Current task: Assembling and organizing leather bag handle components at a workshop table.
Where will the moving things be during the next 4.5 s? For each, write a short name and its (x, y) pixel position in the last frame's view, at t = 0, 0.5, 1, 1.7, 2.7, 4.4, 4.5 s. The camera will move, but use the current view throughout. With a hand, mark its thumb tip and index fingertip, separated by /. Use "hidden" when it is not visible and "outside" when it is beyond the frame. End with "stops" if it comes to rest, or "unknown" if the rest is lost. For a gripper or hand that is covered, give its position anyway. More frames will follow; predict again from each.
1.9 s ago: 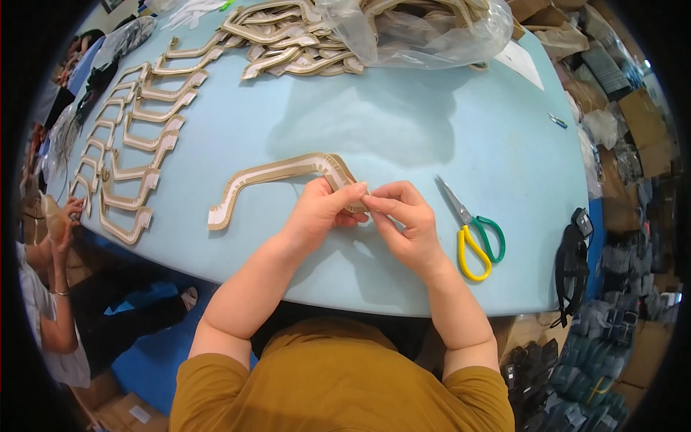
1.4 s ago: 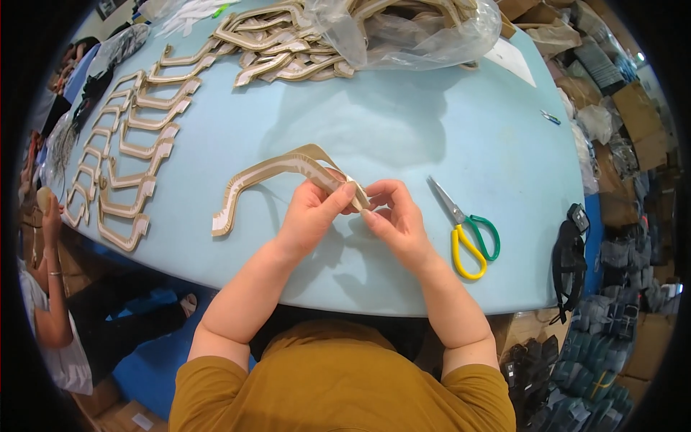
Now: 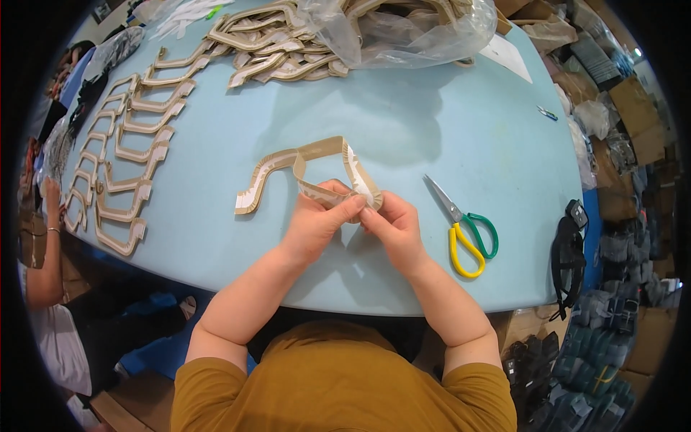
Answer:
beige curved leather strip with white lining: (308, 162) (305, 157) (288, 162) (291, 161) (287, 164) (309, 156) (306, 156)
left hand: (358, 196)/(359, 200) (342, 198)/(343, 201) (340, 184)/(339, 194) (356, 197)/(352, 204) (364, 198)/(363, 205) (378, 191)/(376, 204) (374, 191)/(373, 201)
right hand: (365, 210)/(359, 210) (352, 213)/(351, 222) (374, 198)/(356, 208) (361, 212)/(349, 218) (375, 208)/(363, 214) (407, 204)/(388, 199) (410, 200)/(390, 207)

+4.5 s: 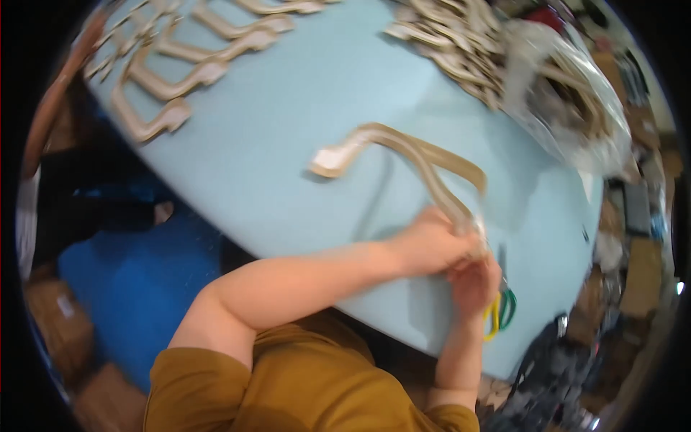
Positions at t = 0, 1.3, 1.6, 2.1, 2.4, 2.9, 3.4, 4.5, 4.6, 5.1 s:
beige curved leather strip with white lining: (421, 160) (459, 182) (490, 236) (511, 262) (509, 300) (488, 293) (440, 298) (360, 260) (365, 264) (374, 274)
left hand: (476, 240)/(467, 247) (465, 241)/(448, 248) (431, 300)/(418, 292) (494, 239)/(519, 168) (492, 302)/(534, 218) (484, 327)/(530, 230) (443, 289)/(479, 250) (278, 236)/(279, 200) (294, 256)/(301, 227) (434, 274)/(463, 261)
right hand: (489, 259)/(467, 255) (499, 252)/(488, 235) (496, 236)/(469, 209) (505, 275)/(522, 266) (501, 281)/(516, 285) (469, 296)/(487, 290) (444, 305)/(440, 273) (431, 257)/(422, 261) (431, 258)/(421, 262) (432, 261)/(419, 269)

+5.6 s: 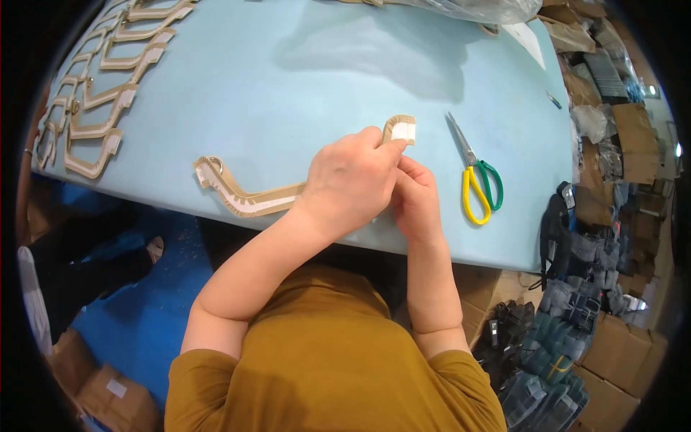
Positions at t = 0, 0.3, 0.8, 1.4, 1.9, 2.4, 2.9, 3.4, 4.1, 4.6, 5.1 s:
beige curved leather strip with white lining: (297, 195) (302, 185) (314, 172) (298, 164) (228, 120) (228, 120) (228, 120) (228, 120) (213, 117) (220, 54) hidden
left hand: (385, 163)/(402, 144) (391, 159)/(406, 143) (359, 247)/(376, 229) (276, 162)/(291, 167) (254, 179)/(236, 145) (281, 187)/(281, 161) (292, 198)/(292, 174) (292, 183)/(284, 141) (224, 172)/(218, 149) (233, 60)/(232, 31) (326, 69)/(329, 65)
right hand: (388, 161)/(376, 168) (395, 158)/(384, 165) (405, 159)/(392, 155) (373, 148)/(363, 160) (369, 170)/(368, 156) (383, 156)/(372, 146) (388, 157)/(380, 140) (366, 154)/(354, 140) (281, 149)/(285, 117) (311, 106)/(315, 99) outside

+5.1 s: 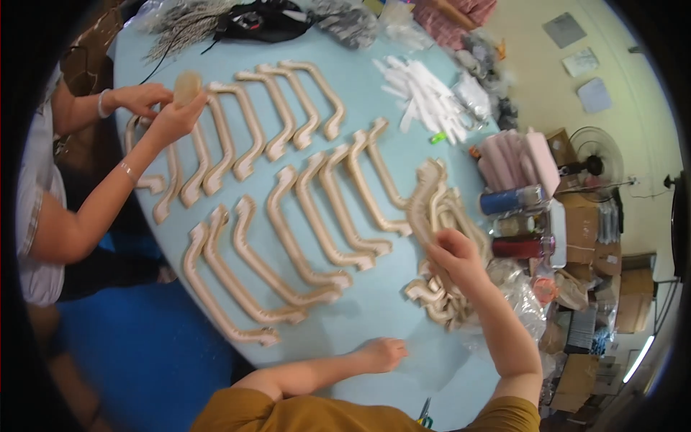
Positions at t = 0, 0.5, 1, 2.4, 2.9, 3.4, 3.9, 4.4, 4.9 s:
beige curved leather strip with white lining: (423, 221) (387, 173) (374, 80) (346, 92) (373, 55) (404, 65) (370, 67) (359, 83) (353, 80)
left hand: (400, 362)/(403, 361) (402, 359)/(405, 357) (404, 364)/(409, 361) (412, 376)/(418, 372) (411, 365)/(416, 359) (409, 357)/(417, 352) (408, 359)/(416, 353) (408, 361)/(416, 354) (408, 355)/(415, 346)
right hand: (430, 251)/(430, 248) (402, 205)/(402, 200) (374, 81)/(374, 82) (347, 80)/(360, 85) (371, 65)/(378, 59) (415, 56)/(410, 49) (396, 87)/(388, 84) (376, 87)/(371, 79) (369, 95)/(363, 91)

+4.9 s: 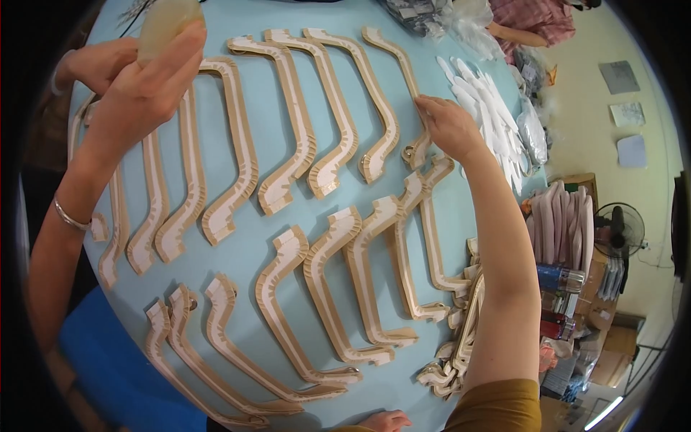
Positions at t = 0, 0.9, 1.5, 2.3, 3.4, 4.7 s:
beige curved leather strip with white lining: (411, 84) (411, 98) stops
left hand: (400, 423)/(409, 415) (396, 419)/(403, 416) (394, 410)/(397, 410) (399, 399)/(403, 395) stops
right hand: (426, 111)/(417, 101) (429, 398)/(427, 407) (415, 422)/(400, 427) (406, 413)/(394, 418) stops

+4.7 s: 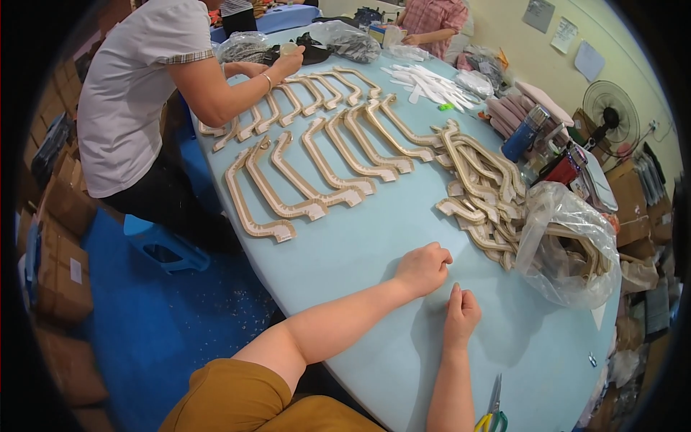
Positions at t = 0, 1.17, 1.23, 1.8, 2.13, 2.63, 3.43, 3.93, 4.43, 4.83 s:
left hand: (441, 264)/(446, 265) (441, 264)/(446, 264) (441, 264)/(446, 264) (441, 264)/(446, 264) (442, 265)/(448, 265) (443, 264)/(449, 264) (436, 264)/(441, 263) (436, 261)/(440, 260) (439, 258)/(441, 258) (445, 252)/(448, 249)

